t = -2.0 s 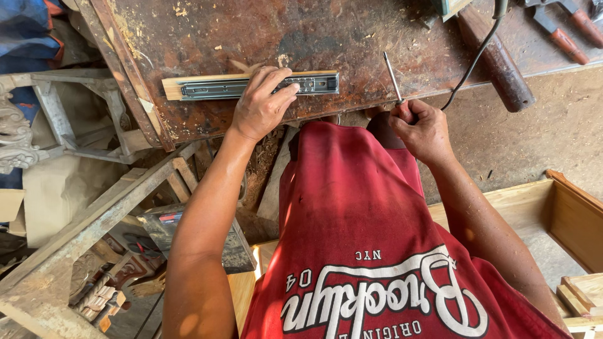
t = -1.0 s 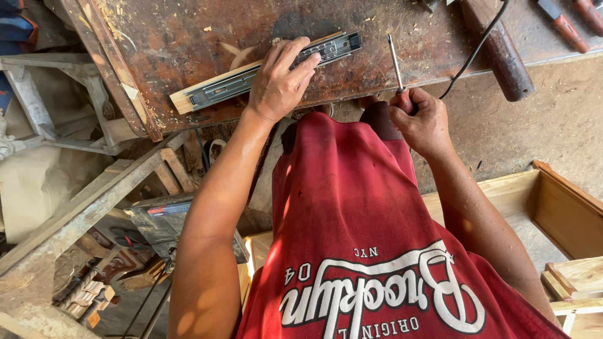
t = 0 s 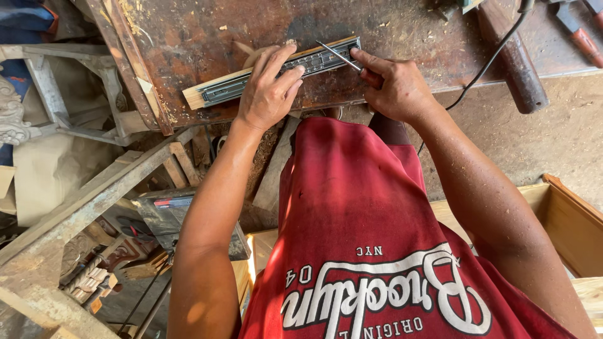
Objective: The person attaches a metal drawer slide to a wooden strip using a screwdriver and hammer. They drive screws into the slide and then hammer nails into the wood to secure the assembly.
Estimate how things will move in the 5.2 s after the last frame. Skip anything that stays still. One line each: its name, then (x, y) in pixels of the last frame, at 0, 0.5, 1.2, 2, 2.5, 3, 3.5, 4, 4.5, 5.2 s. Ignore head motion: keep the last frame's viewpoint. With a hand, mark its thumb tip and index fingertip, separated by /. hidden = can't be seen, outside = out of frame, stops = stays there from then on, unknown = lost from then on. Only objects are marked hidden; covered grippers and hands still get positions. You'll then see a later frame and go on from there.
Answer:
red-handled screwdriver: (361, 71) (402, 67) (401, 81) (390, 84) (385, 115) (380, 116) (373, 65) (349, 45) hidden hidden
left hand: (299, 80)/(301, 68) (308, 75)/(310, 63) (308, 70)/(311, 60) (362, 111)/(362, 98) (334, 88)/(341, 81) (329, 85)/(335, 79) (332, 55)/(334, 51) (332, 43)/(340, 39) (330, 47)/(336, 42) (327, 47)/(337, 40)
right hand: (369, 85)/(356, 48) (394, 93)/(399, 90) (389, 106)/(396, 107) (379, 113)/(391, 115) (392, 134)/(388, 122) (392, 132)/(390, 111) (386, 80)/(400, 79) (360, 52)/(358, 48) (360, 50)/(351, 51) (360, 44)/(351, 44)

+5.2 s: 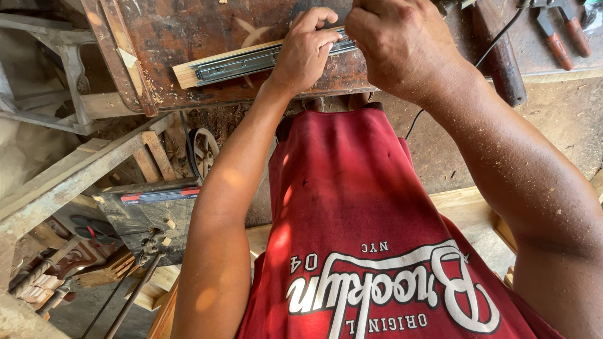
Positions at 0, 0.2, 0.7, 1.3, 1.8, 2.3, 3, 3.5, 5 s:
left hand: (330, 42)/(340, 35) (329, 43)/(340, 35) (330, 43)/(340, 35) (330, 43)/(341, 36) (330, 42)/(341, 35) (331, 43)/(341, 36) (334, 62)/(325, 27) (331, 60)/(323, 29) (328, 49)/(320, 25)
right hand: (375, 38)/(367, 36) (375, 39)/(367, 37) (371, 35)/(367, 37) (368, 38)/(368, 38) (372, 37)/(369, 37) (374, 37)/(370, 38) (361, 24)/(376, 26) (353, 44)/(363, 35) (349, 42)/(358, 23)

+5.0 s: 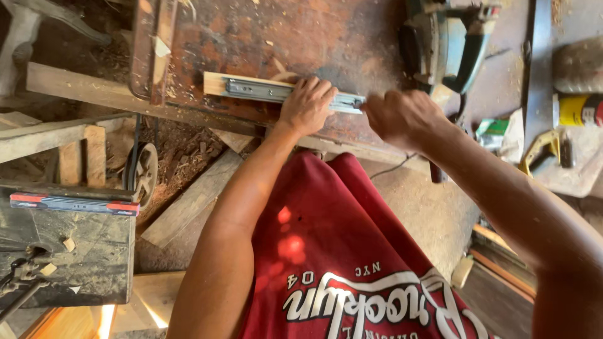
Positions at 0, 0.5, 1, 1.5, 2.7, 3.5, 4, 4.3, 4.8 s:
red-handled screwdriver: (364, 105) (367, 103) (368, 103) (370, 99) (367, 102) (368, 103) (356, 101) (367, 94) (358, 92)
left hand: (332, 111)/(333, 92) (332, 114)/(334, 93) (332, 114)/(334, 92) (333, 114)/(335, 92) (329, 109)/(332, 92) (326, 106)/(331, 90) (326, 104)/(329, 88) (326, 105)/(326, 91) (326, 95)/(328, 86)
right hand: (369, 109)/(375, 100) (378, 103)/(386, 99) (376, 102)/(376, 92) (372, 109)/(389, 108) (378, 106)/(396, 104) (373, 100)/(386, 96) (372, 102)/(375, 96) (375, 93)/(381, 94) (369, 103)/(377, 82)

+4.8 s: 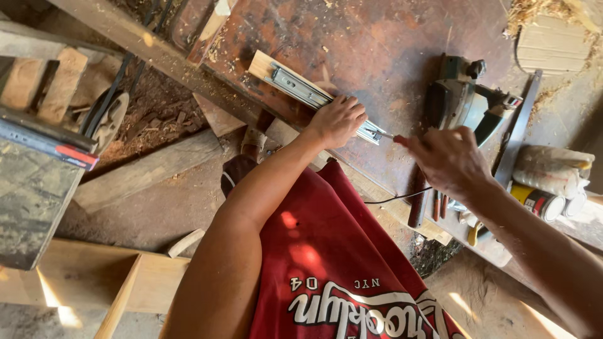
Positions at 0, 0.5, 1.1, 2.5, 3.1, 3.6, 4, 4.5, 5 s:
wooden strip with metal drawer slide: (315, 98) (320, 101) (320, 99) (320, 108) (314, 98) (314, 100) (310, 103) (313, 111) (315, 101)
right hand: (406, 152)/(418, 138) (413, 150)/(411, 143) (414, 150)/(415, 146) (405, 147)/(406, 140) (406, 151)/(407, 146) (407, 148)/(409, 143) (412, 153)/(405, 142) (404, 148)/(402, 141) (403, 138)/(402, 142)

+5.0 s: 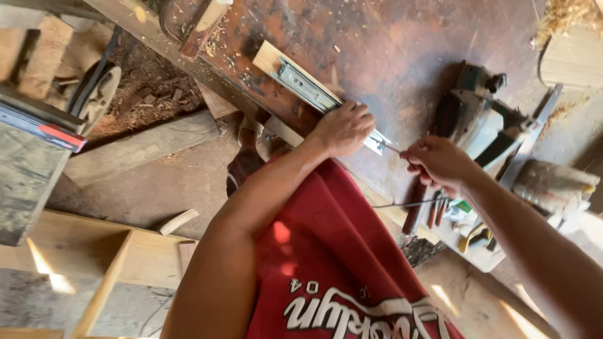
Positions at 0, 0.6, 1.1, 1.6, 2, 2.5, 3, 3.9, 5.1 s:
wooden strip with metal drawer slide: (321, 99) (389, 106) (359, 267) (307, 312) (242, 324) (170, 314) (125, 302) outside outside
red-handled screwdriver: (404, 154) (441, 258) (415, 287) (410, 296) (347, 301) (275, 276) (208, 229) (48, 325) (77, 269)
left hand: (364, 131)/(363, 127) (405, 113)/(402, 99) (332, 268)/(327, 241) outside/(258, 317) outside outside outside/(63, 332) outside outside
right hand: (409, 151)/(407, 153) (421, 260)/(417, 248) (404, 305)/(392, 267) (386, 316)/(374, 283) (329, 320)/(318, 284) (262, 299)/(255, 257) (207, 257)/(196, 223) (48, 334)/(82, 320) (73, 271)/(96, 274)

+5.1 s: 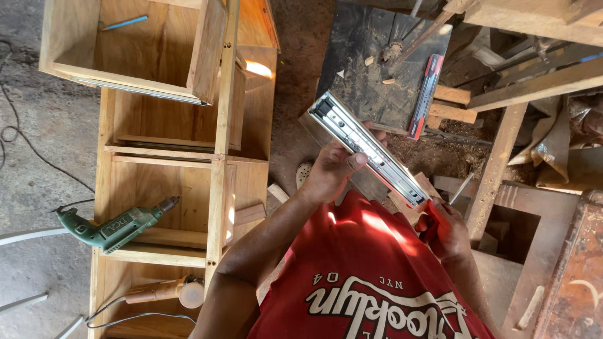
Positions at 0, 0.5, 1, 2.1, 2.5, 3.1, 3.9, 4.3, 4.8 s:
wooden strip with metal drawer slide: (372, 153) (370, 155) (385, 157) (449, 247) (476, 269) (502, 296) (519, 291) (517, 289) (513, 287)
red-handled screwdriver: (449, 204) (443, 207) (481, 218) (505, 324) outside outside outside outside outside
left hand: (364, 156)/(368, 124) (364, 160)/(368, 134) (366, 157)/(368, 133) (426, 251)/(445, 229) (456, 279)/(482, 255) (489, 294)/(510, 302) (509, 309)/(523, 305) (507, 308)/(522, 306) (503, 306)/(520, 304)
right hand: (437, 199)/(424, 208) (430, 202)/(419, 204) (458, 216)/(449, 210) (488, 314)/(486, 307) outside outside outside outside outside

